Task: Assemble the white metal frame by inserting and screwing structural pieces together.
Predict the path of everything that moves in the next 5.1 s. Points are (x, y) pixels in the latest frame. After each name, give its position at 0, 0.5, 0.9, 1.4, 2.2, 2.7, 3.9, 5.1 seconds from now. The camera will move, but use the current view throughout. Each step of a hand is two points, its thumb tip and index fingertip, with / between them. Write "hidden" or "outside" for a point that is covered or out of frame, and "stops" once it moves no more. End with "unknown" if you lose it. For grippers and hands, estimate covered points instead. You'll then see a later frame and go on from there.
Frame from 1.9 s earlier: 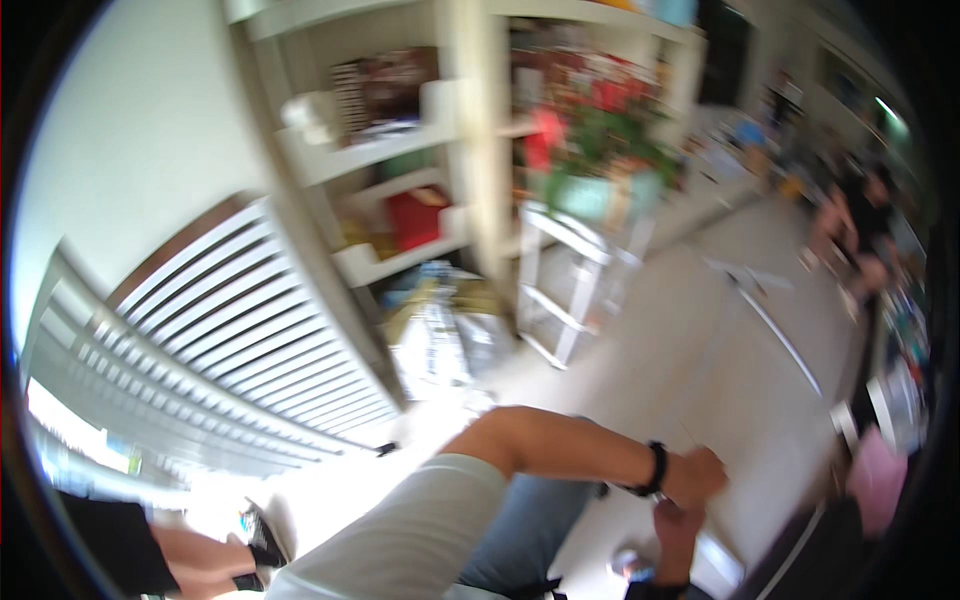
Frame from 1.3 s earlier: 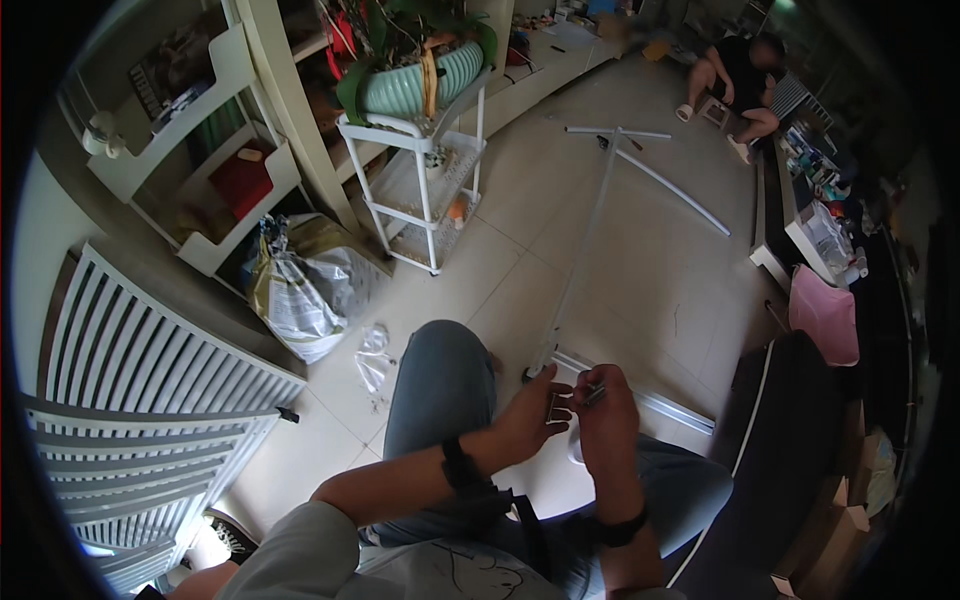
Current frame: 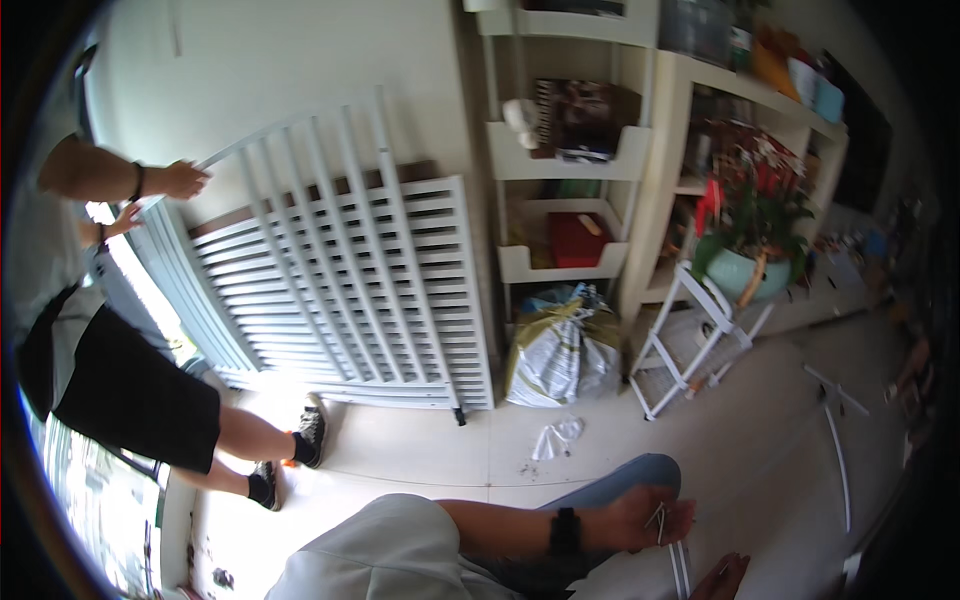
bunch of metal screws: (660, 520) (323, 307) (318, 312) (333, 312) (335, 322) (319, 324) hidden hidden
left hand: (678, 493)/(691, 502) (308, 297)/(334, 272) (296, 302)/(332, 279) (309, 304)/(341, 277) (310, 309)/(342, 282) (285, 312)/(322, 285) (291, 315)/(311, 292) (398, 334)/(416, 337)
right hand: (725, 573)/(737, 562) (707, 556)/(717, 547) (697, 574)/(709, 562) stops

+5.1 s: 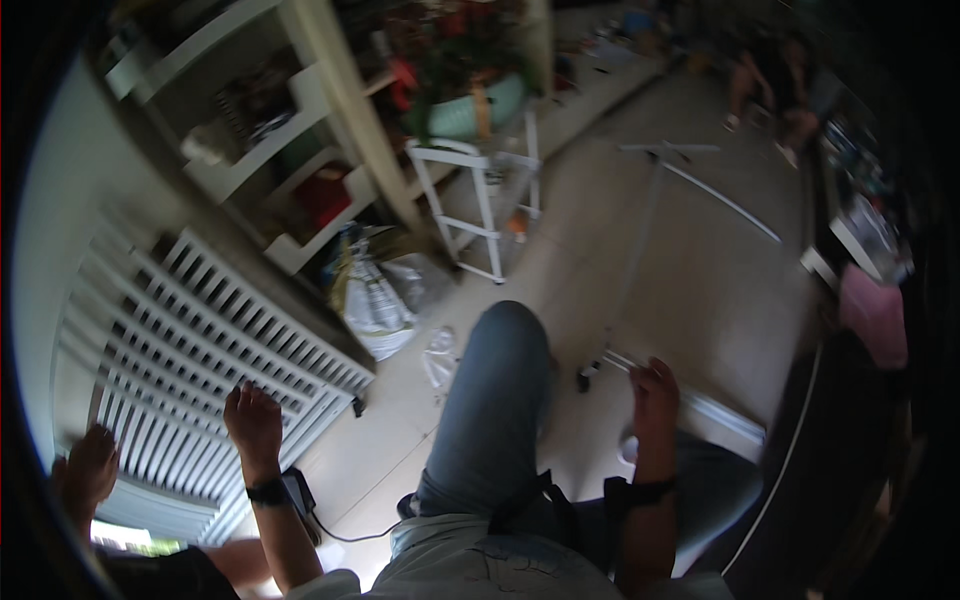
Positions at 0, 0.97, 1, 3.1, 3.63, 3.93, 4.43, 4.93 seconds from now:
small metal hex key: hidden (558, 257) (554, 254) hidden (202, 465) (188, 463) (185, 483) hidden
left hand: (236, 387)/(249, 378) (562, 266)/(560, 272) (557, 259)/(556, 264) (198, 292)/(219, 275) (176, 469)/(180, 445) (171, 462)/(168, 445) (167, 495)/(163, 467) (161, 509)/(150, 471)
right hand: (639, 376)/(645, 362) (631, 354)/(634, 340) (635, 358)/(642, 346) (770, 444)/(770, 440) (660, 364)/(661, 353) (673, 374)/(667, 369) (652, 351)/(650, 340) (642, 351)/(640, 342)

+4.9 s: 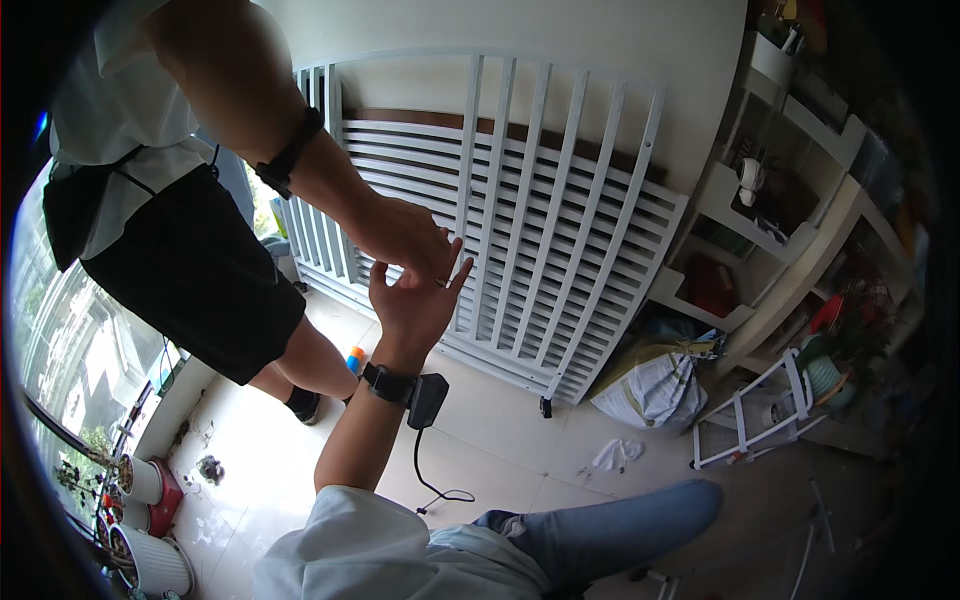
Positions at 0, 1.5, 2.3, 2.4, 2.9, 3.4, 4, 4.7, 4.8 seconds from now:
small metal hex key: hidden hidden hidden hidden hidden (685, 548) (675, 567) stops
left hand: (389, 253)/(432, 229) (413, 271)/(418, 261) (424, 263)/(452, 259) (418, 263)/(431, 276) (640, 407)/(627, 416) (680, 551)/(676, 553) (670, 570)/(669, 571) (669, 563)/(669, 561) (669, 562)/(669, 561)
right hand: outside/(714, 594) outside/(712, 598) outside outside outside (667, 593)/(673, 593) (661, 590)/(667, 589) (654, 583)/(656, 584) (653, 583)/(655, 584)

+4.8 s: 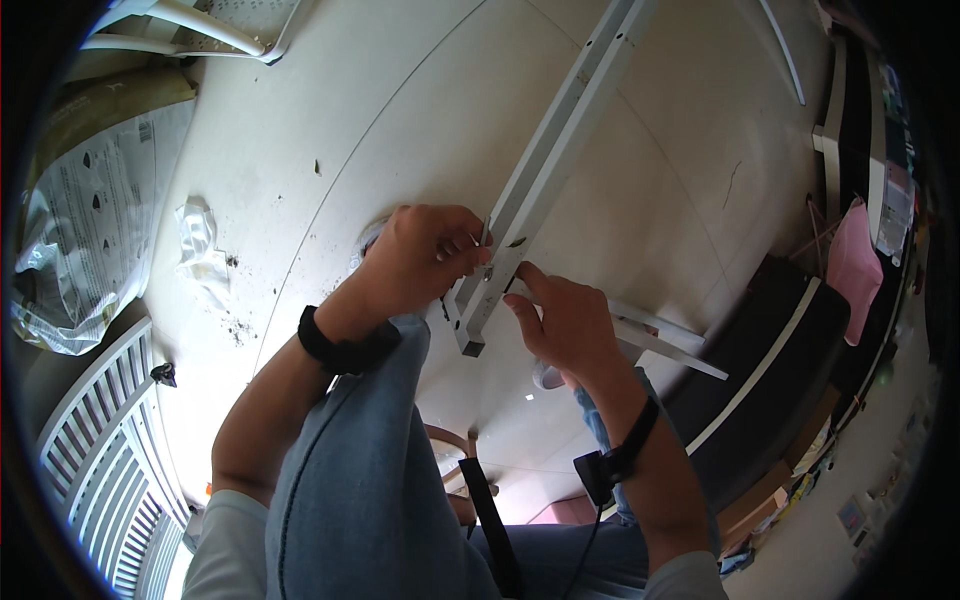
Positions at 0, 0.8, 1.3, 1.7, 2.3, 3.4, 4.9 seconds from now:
small metal hex key: (485, 234) (469, 241) (489, 267) (493, 246) (485, 261) (477, 239) (488, 268)
long white metal frame with casters: (573, 120) (573, 120) (573, 120) (573, 120) (573, 120) (573, 120) (565, 139)
left hand: (479, 255)/(475, 245) (477, 262)/(476, 237) (489, 262)/(495, 233) (487, 267)/(499, 238) (479, 274)/(483, 253) (486, 259)/(481, 235) (477, 278)/(493, 240)

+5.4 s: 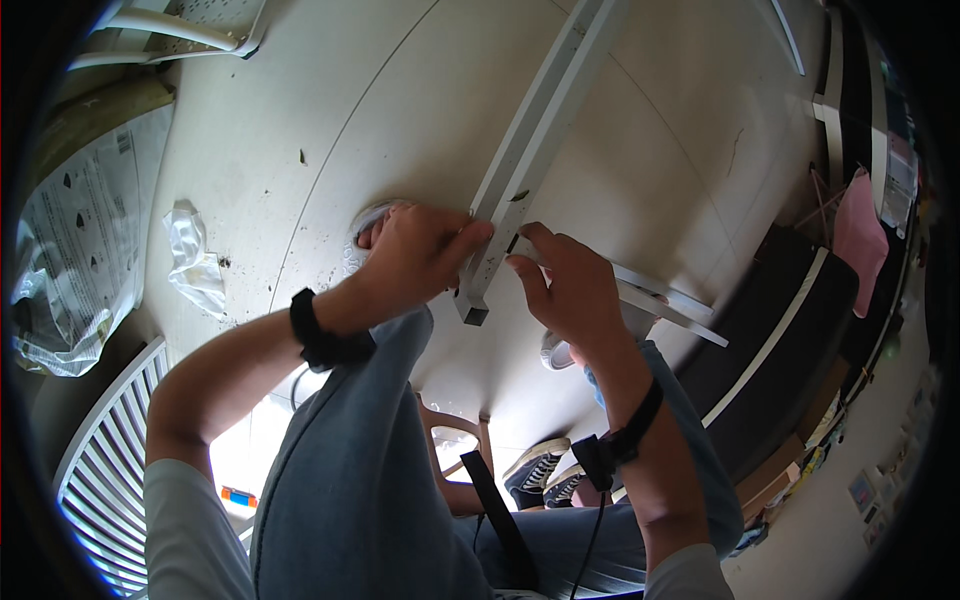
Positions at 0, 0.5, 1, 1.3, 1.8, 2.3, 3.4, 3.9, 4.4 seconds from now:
white metal crossbar tube: (627, 292) (628, 297) (648, 314) (615, 301) (622, 304) (629, 304) (624, 304) (630, 310) (623, 305)
long white metal frame with casters: (559, 87) (526, 48) (526, 48) (526, 48) (526, 48) (526, 48) (536, 61) stops
left hand: (485, 243)/(471, 250) (467, 251)/(479, 228) (505, 248)/(506, 225) (472, 211)/(467, 216) (464, 229)/(469, 208) (494, 227)/(497, 229) (491, 232)/(492, 215) (496, 235)/(483, 221) (498, 235)/(486, 223)
right hand: (513, 256)/(526, 237) (518, 259)/(530, 240) (536, 257)/(545, 233) (514, 260)/(523, 241) (516, 257)/(528, 237) (522, 252)/(534, 230) (520, 253)/(531, 231) (537, 258)/(542, 235) (534, 255)/(540, 228)

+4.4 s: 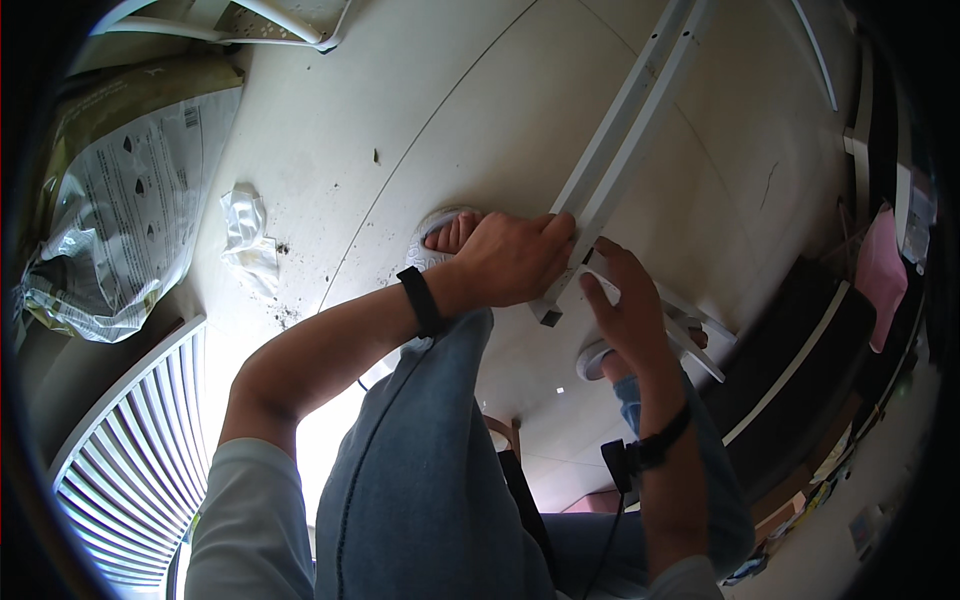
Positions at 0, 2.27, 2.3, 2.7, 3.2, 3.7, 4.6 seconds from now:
white metal crossbar tube: (667, 324) (676, 290) (676, 290) (672, 292) (667, 300) stops
long white metal frame with casters: (629, 112) (637, 115) (637, 115) (633, 112) (634, 113) (637, 116) (638, 134)
left hand: (565, 251)/(555, 238) (560, 223)/(550, 226) (560, 223)/(550, 226) (565, 227)/(550, 232) (571, 230)/(555, 228) (568, 232)/(554, 229) (567, 240)/(549, 241)
right hand: (593, 272)/(600, 248) (634, 274)/(645, 269) (633, 274)/(643, 269) (630, 278)/(640, 269) (625, 282)/(633, 274) stops

